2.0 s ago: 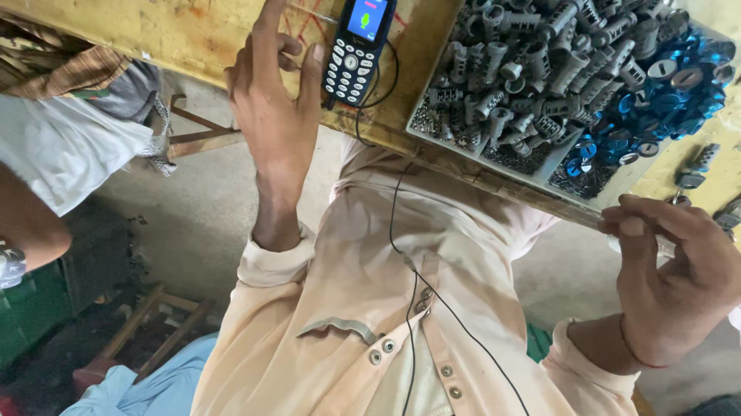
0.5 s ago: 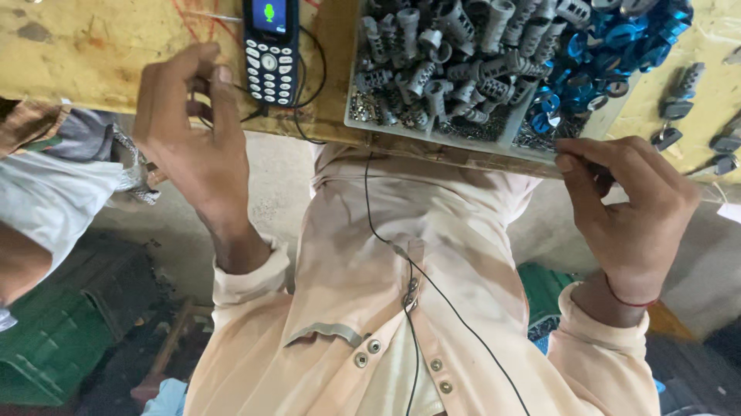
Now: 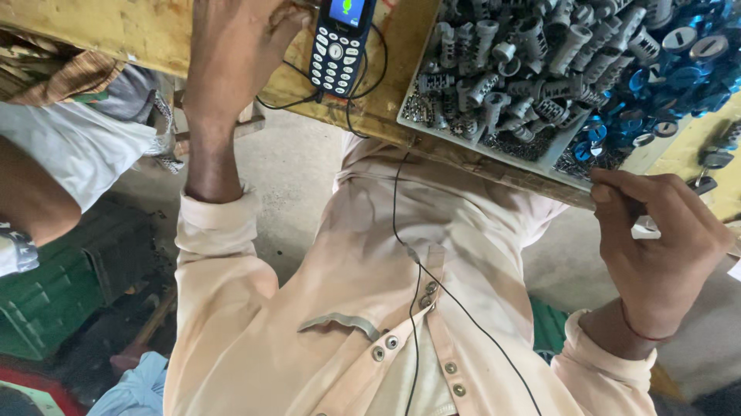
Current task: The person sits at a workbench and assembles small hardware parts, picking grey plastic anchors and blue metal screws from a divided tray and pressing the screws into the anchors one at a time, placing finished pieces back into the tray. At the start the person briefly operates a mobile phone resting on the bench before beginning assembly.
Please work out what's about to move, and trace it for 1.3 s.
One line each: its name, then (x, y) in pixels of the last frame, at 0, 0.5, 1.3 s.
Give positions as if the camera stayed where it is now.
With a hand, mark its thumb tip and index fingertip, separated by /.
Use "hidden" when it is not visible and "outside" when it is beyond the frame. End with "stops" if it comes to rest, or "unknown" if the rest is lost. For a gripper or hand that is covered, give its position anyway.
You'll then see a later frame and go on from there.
right hand: (605, 190)/(608, 181) (609, 192)/(613, 185) (631, 194)/(632, 187)

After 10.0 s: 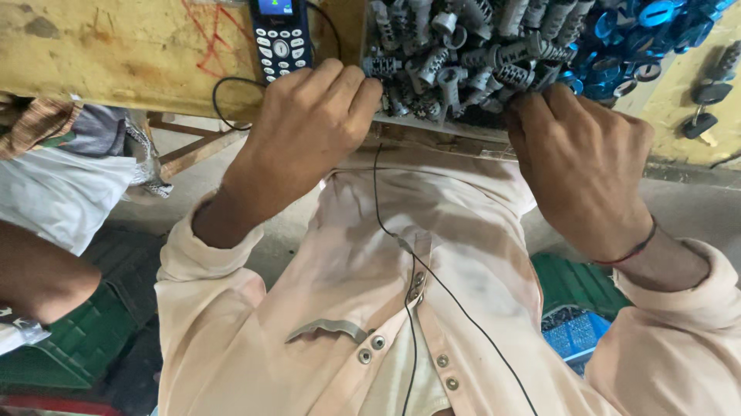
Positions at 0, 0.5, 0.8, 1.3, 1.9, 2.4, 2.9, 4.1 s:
left hand: (347, 111)/(354, 103) (374, 143)/(386, 118) (385, 118)/(387, 96) (503, 154)/(518, 132) (515, 175)/(524, 175) (506, 155)/(511, 147) (499, 159)/(503, 149) (521, 169)/(527, 159)
right hand: (508, 122)/(528, 121) (509, 124)/(529, 122) (522, 131)/(531, 126) (531, 144)/(539, 136) (534, 176)/(557, 137) (610, 313)/(633, 279) (622, 195)/(641, 185) (630, 141)/(641, 137)

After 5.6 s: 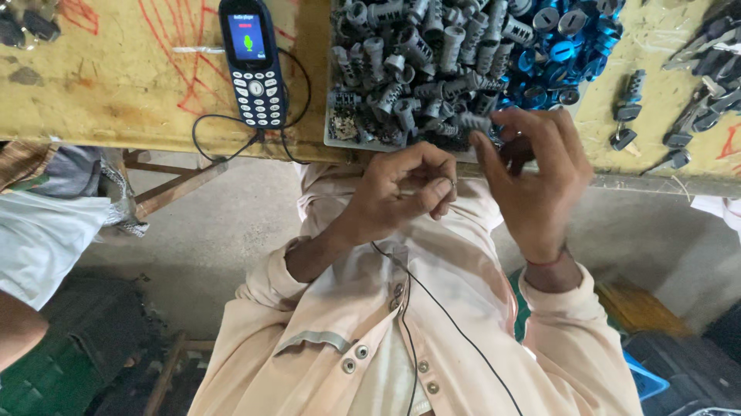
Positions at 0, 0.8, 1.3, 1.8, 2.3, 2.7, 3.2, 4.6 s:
grey slotted lock cylinder: (475, 122) (477, 190) (469, 193) (481, 191) (493, 190) hidden hidden hidden
blue metal cap: hidden hidden hidden hidden (506, 189) (484, 200) (494, 199) hidden
left hand: (442, 187)/(447, 183) (462, 194)/(457, 191) (461, 202)/(461, 182) (475, 206)/(484, 197) (460, 207)/(481, 197) (468, 211)/(486, 194) (488, 202)/(501, 184) (363, 164)/(360, 154)
right hand: (474, 138)/(497, 121) (490, 183)/(484, 175) (480, 200)/(490, 176) (549, 133)/(564, 121) (520, 188)/(514, 172) (490, 210)/(501, 186) (628, 163)/(659, 155) (475, 184)/(481, 174)

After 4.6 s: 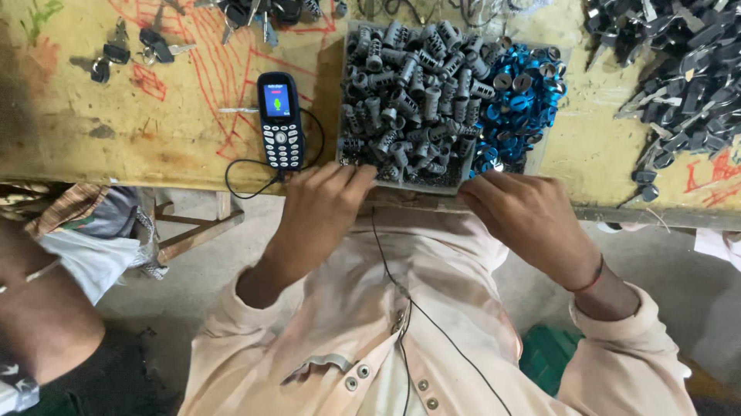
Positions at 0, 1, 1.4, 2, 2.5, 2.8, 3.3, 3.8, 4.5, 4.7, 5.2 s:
small metal plate: hidden hidden (407, 183) hidden hidden hidden hidden hidden (465, 209) (460, 212) (447, 217)
left hand: (366, 187)/(364, 178) (329, 180)/(334, 175) (406, 196)/(402, 184) (446, 191)/(452, 172) (444, 193)/(447, 180) (443, 193)/(443, 181) (436, 188)/(438, 179) (463, 202)/(466, 191) (456, 211)/(463, 205) (450, 224)/(454, 218) (441, 245)/(446, 242)
right hand: (464, 203)/(469, 195) (444, 181)/(458, 176) (455, 174)/(461, 167) (467, 179)/(460, 180) (463, 188)/(467, 177) (490, 166)/(498, 160) (515, 179)/(519, 171) (485, 200)/(492, 192) (467, 210)/(490, 202) (458, 222)/(464, 219) (430, 175)/(442, 161)

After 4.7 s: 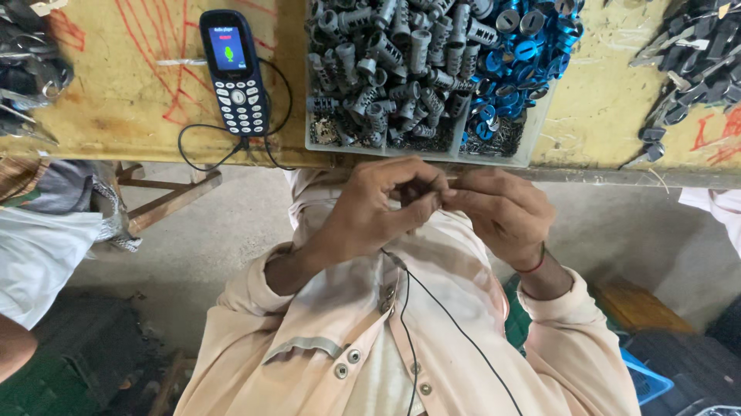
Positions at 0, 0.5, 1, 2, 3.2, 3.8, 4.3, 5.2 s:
small metal plate: (449, 187) (434, 195) (419, 203) hidden hidden hidden hidden hidden
grey slotted lock cylinder: hidden (426, 131) (447, 185) (447, 181) (458, 191) hidden hidden hidden
blue metal cap: hidden hidden hidden hidden (478, 192) (461, 199) (447, 205) (444, 189)
left hand: (438, 201)/(442, 193) (428, 224)/(433, 219) (415, 200)/(420, 199) (431, 189)/(434, 182) (431, 209)/(451, 194) (441, 210)/(457, 188) (444, 212)/(455, 192) (421, 193)/(442, 168)
right hand: (447, 197)/(454, 195) (416, 143)/(429, 126) (448, 200)/(452, 179) (462, 180)/(449, 171) (491, 190)/(498, 178) (448, 206)/(459, 180) unknown

